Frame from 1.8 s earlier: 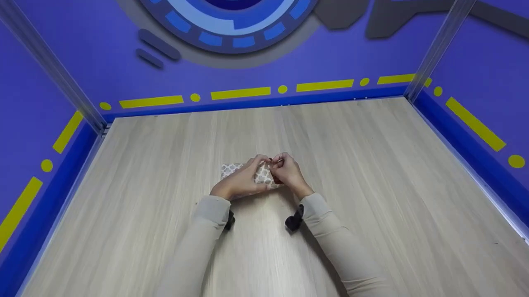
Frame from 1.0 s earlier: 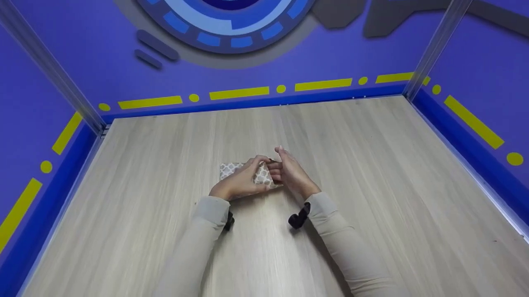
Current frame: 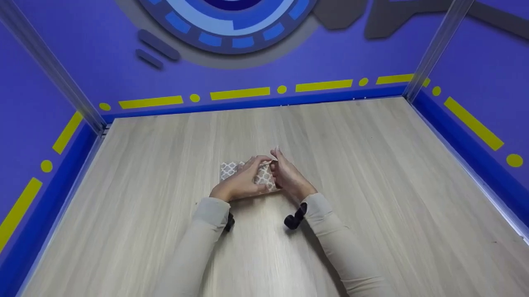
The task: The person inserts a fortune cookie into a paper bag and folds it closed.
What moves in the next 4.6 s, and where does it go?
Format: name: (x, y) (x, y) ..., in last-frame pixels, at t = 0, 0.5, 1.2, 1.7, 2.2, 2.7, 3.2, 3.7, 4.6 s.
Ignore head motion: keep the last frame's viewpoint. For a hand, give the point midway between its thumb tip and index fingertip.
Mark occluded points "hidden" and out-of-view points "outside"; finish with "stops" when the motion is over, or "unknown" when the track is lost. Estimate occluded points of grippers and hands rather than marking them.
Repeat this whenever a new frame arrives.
patterned paper bag: (249, 177) (250, 179) (253, 186) (254, 187) (262, 175) (270, 166) (272, 165) (274, 165) (271, 170)
left hand: (272, 177) (270, 173) (263, 171) (259, 167) (259, 158) (261, 153) (264, 158) (267, 158) (262, 160)
right hand: (276, 153) (277, 160) (291, 165) (292, 170) (284, 171) (291, 157) stops

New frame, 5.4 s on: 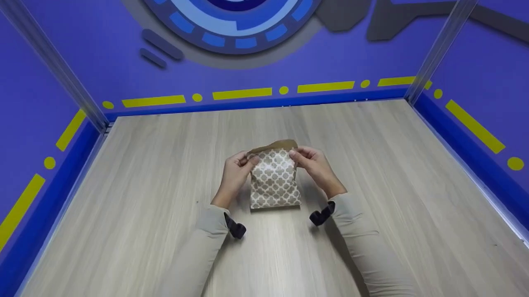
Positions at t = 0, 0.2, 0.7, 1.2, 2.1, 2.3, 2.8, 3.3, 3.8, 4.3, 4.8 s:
patterned paper bag: (274, 176) (275, 176) (275, 179) (274, 180) (276, 187) (277, 189) (276, 190) (277, 189) (277, 192) stops
left hand: (262, 161) (263, 161) (261, 158) (259, 157) (262, 167) (263, 169) (263, 170) (265, 168) (265, 169) (267, 170) (273, 171)
right hand: (292, 157) (292, 155) (293, 156) (294, 155) (295, 164) (296, 167) (295, 168) (293, 165) (293, 166) (291, 167) (282, 169)

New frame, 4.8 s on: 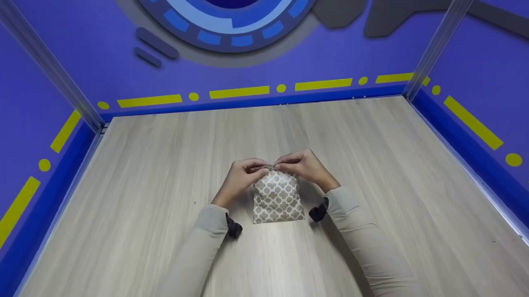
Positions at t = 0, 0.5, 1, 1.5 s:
left hand: (271, 170) (270, 169) (266, 168) (258, 169)
right hand: (280, 169) (278, 167) (284, 167) (292, 164)

